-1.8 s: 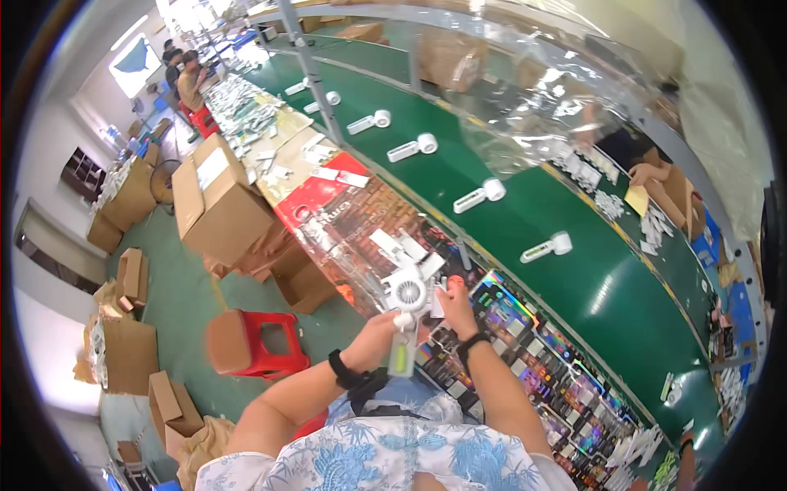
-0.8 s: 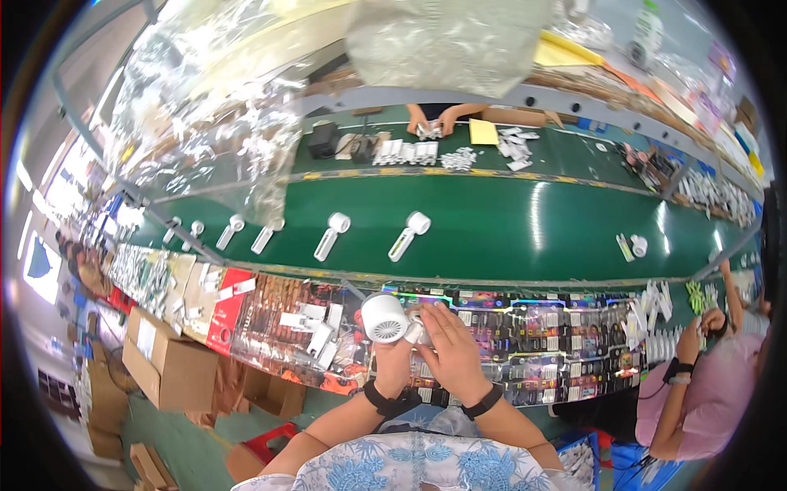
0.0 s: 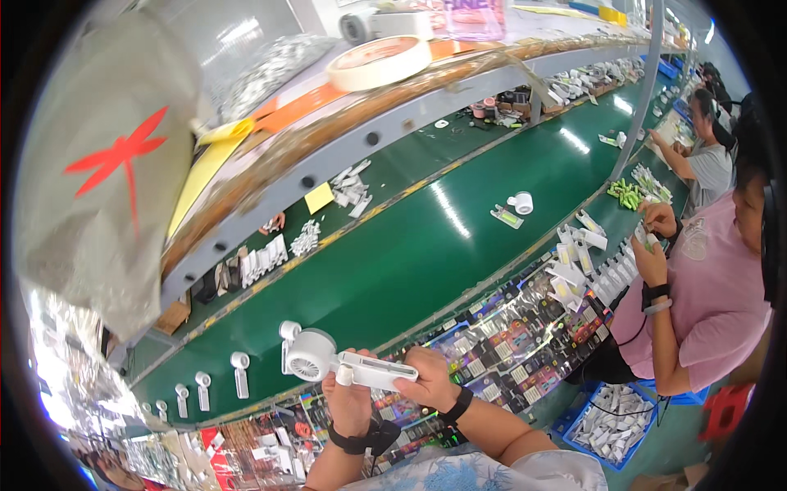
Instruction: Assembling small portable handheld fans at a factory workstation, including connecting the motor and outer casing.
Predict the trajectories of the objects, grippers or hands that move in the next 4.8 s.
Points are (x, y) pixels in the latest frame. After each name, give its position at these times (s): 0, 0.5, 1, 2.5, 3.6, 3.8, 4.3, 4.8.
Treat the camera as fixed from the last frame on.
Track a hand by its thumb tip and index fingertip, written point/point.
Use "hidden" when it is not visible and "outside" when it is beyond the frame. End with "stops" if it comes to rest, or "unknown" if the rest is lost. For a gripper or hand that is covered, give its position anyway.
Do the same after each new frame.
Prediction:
white handheld fan: (338, 362) (339, 312) (323, 314) stops
white handheld fan: (514, 209) (514, 209) (467, 243) outside outside outside outside outside
white slotted handle cover: (379, 372) (342, 333) (319, 333) stops
left hand: (346, 370)/(350, 354) (343, 318)/(336, 315) (382, 319)/(393, 319) (348, 483)/(358, 479) outside/(341, 487) outside outside outside/(272, 485)
right hand: (393, 380)/(404, 372) (511, 231)/(521, 222) (473, 258)/(475, 268) (381, 442)/(355, 450) (349, 486)/(320, 477) outside/(307, 485) (292, 459)/(292, 460) (321, 425)/(309, 419)

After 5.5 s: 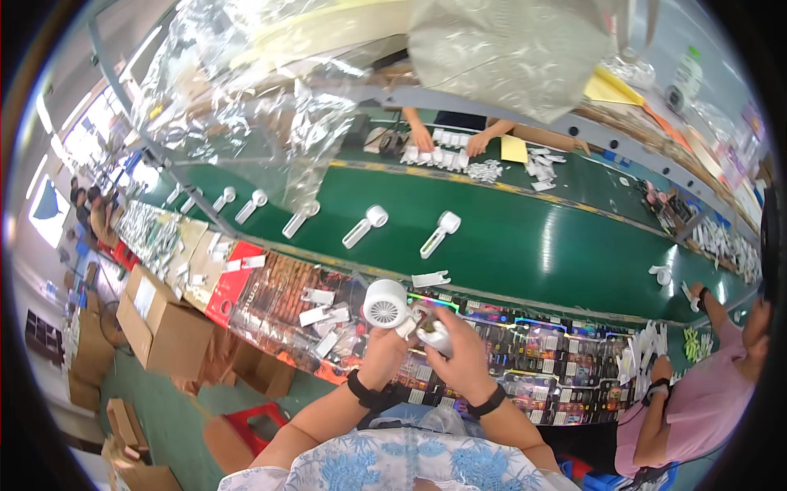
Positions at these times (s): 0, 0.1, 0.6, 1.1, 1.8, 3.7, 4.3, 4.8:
white handheld fan: (397, 314) (410, 310) (430, 316) (479, 358) (487, 361) (480, 354) (455, 317) (452, 317)
white slotted handle cover: (435, 338) (484, 335) (499, 343) (486, 393) (486, 393) (486, 393) (517, 352) (484, 336)
left hand: (406, 320)/(409, 305) (416, 323)/(424, 305) (431, 328)/(446, 310) (455, 378)/(464, 357) (476, 355)/(478, 358) (469, 366)/(471, 369) (459, 324)/(468, 322) (457, 328)/(463, 314)
right hand: (435, 345)/(441, 311) (468, 347)/(485, 311) (485, 354)/(501, 318) (485, 373)/(484, 321) (523, 346)/(500, 344) (493, 351)/(493, 319) (506, 358)/(506, 354) (471, 347)/(489, 318)

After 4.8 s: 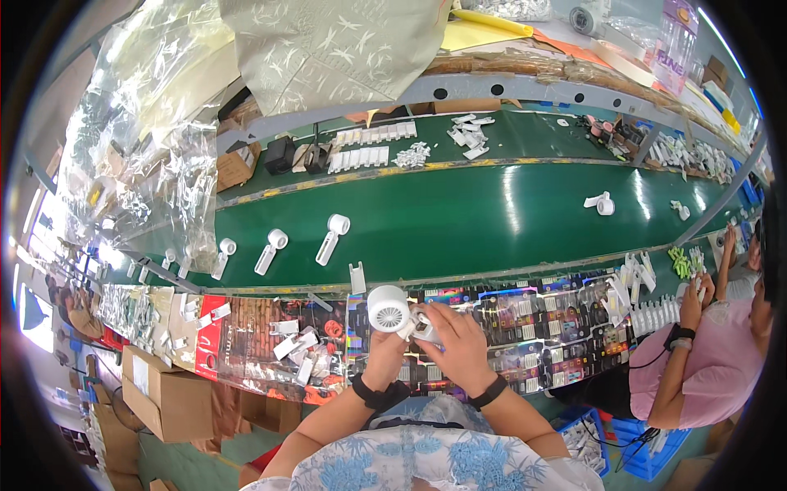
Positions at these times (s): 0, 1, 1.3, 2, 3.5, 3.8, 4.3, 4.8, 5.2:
white handheld fan: (398, 317) (385, 316) (432, 290) (416, 238) (382, 240) stops
white handheld fan: (600, 203) (600, 203) (600, 203) (600, 203) (452, 347) (444, 355) (438, 357) (387, 368) (290, 343)
white slotted handle cover: (429, 329) (427, 330) (449, 318) (411, 257) (376, 252) stops
white slotted handle cover: (358, 279) (358, 279) (358, 279) (358, 279) (358, 279) (358, 279) (358, 279) (358, 279) (318, 277)
left hand: (407, 326)/(411, 310) (396, 327)/(392, 306) (427, 304)/(433, 295) (412, 249)/(409, 238) (419, 355)/(433, 351) (416, 373)/(429, 370) (412, 371)/(413, 358) (384, 387)/(378, 380) (295, 343)/(309, 338)
right hand: (424, 342)/(430, 310) (440, 338)/(442, 336) (446, 340)/(452, 344) (577, 224)/(597, 217) (486, 335)/(468, 335) (476, 341)/(454, 339) (461, 361)/(425, 344) (404, 371)/(371, 349) (324, 289)/(323, 275)

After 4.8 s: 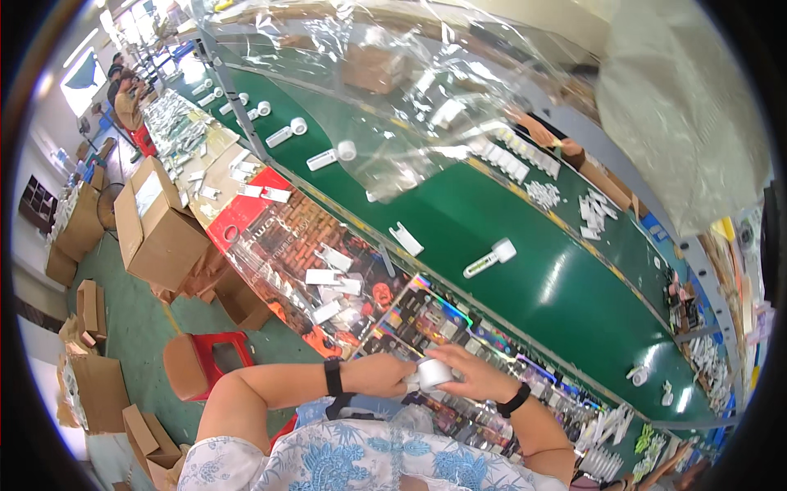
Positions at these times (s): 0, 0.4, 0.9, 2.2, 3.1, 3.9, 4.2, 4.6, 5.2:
white handheld fan: (427, 376) (350, 292) (336, 272) (439, 319) (500, 285) (493, 253) stops
white handheld fan: (638, 374) (638, 374) (638, 374) (638, 374) (638, 374) (511, 349) (464, 362) (469, 385) (474, 392)
white slotted handle cover: (406, 239) (403, 240) (432, 288) (446, 332) (474, 296) (482, 261) stops
left hand: (406, 387)/(404, 375) (350, 291)/(365, 293) (344, 280)/(353, 271) (448, 331)/(454, 316) (494, 290)/(493, 279) (542, 333)/(544, 351) (505, 350)/(513, 353) (473, 382)/(478, 386) (451, 413)/(454, 399)
right hand: (441, 389)/(428, 352) (396, 249)/(404, 236) (429, 261)/(413, 255) (442, 348)/(470, 315) (583, 358)/(586, 356) (541, 383)/(546, 371) (493, 405)/(519, 383) (504, 410)/(517, 400) (498, 417)/(504, 399)

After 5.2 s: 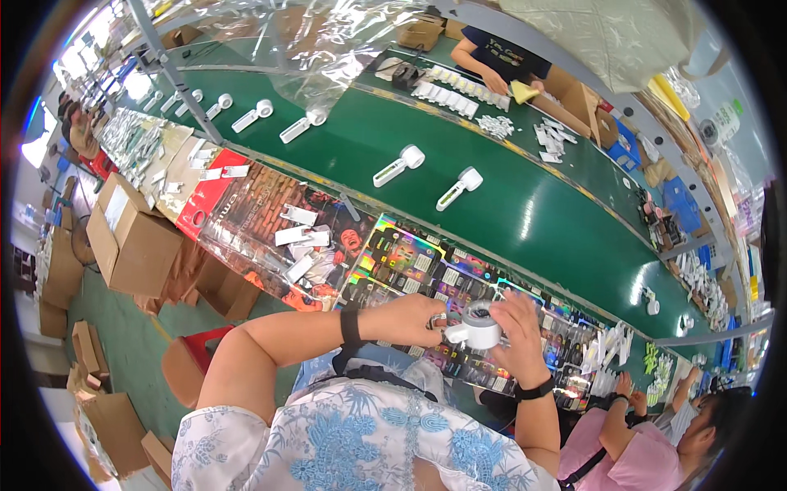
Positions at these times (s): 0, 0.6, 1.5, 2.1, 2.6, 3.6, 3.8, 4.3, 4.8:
white handheld fan: (465, 329) (383, 317) (271, 265) (382, 250) (424, 261) (480, 225) (458, 201) (473, 201) (467, 198)
white handheld fan: (651, 301) (651, 301) (651, 301) (651, 301) (651, 301) (651, 301) (651, 301) (642, 294) (642, 264)
white slotted handle cover: hidden hidden (390, 257) (401, 280) (436, 280) (456, 242) (435, 214) (458, 207) (455, 206)
left hand: (438, 338)/(440, 325) (364, 336)/(362, 324) (277, 273)/(285, 263) (387, 262)/(395, 248) (438, 276)/(437, 257) (483, 236)/(476, 229) (459, 207)/(457, 198) (475, 203)/(477, 190) (565, 288)/(577, 251)
right hand: (489, 336)/(489, 313) (394, 326)/(376, 289) (387, 277)/(381, 263) (399, 293)/(413, 257) (442, 296)/(463, 264) (558, 271)/(554, 274) (609, 277)/(612, 277) (620, 286)/(623, 287) (581, 275)/(585, 266)

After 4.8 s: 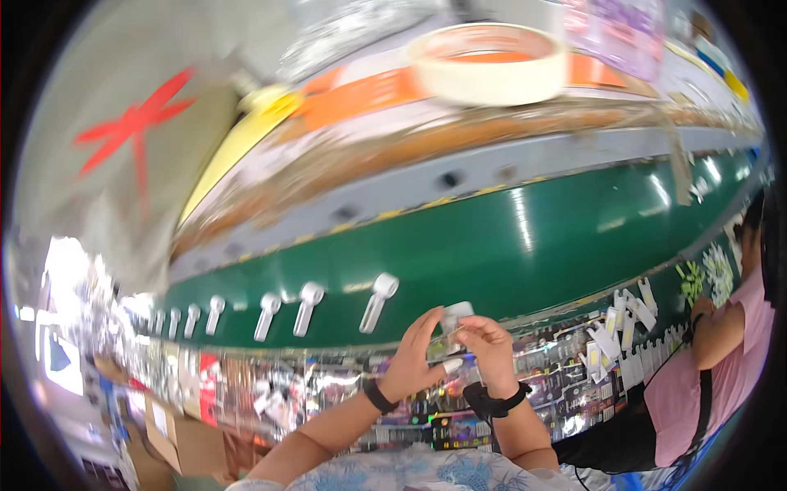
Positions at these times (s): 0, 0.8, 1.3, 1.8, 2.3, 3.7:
white handheld fan: (450, 329) (277, 452) (249, 460) (234, 462) stops
left hand: (451, 360)/(440, 314) (332, 427)/(344, 411) (313, 434)/(321, 421) (304, 447)/(304, 423) stops
right hand: (463, 333)/(463, 320) (361, 423)/(356, 412) (337, 435)/(329, 432) (323, 447)/(313, 448) stops

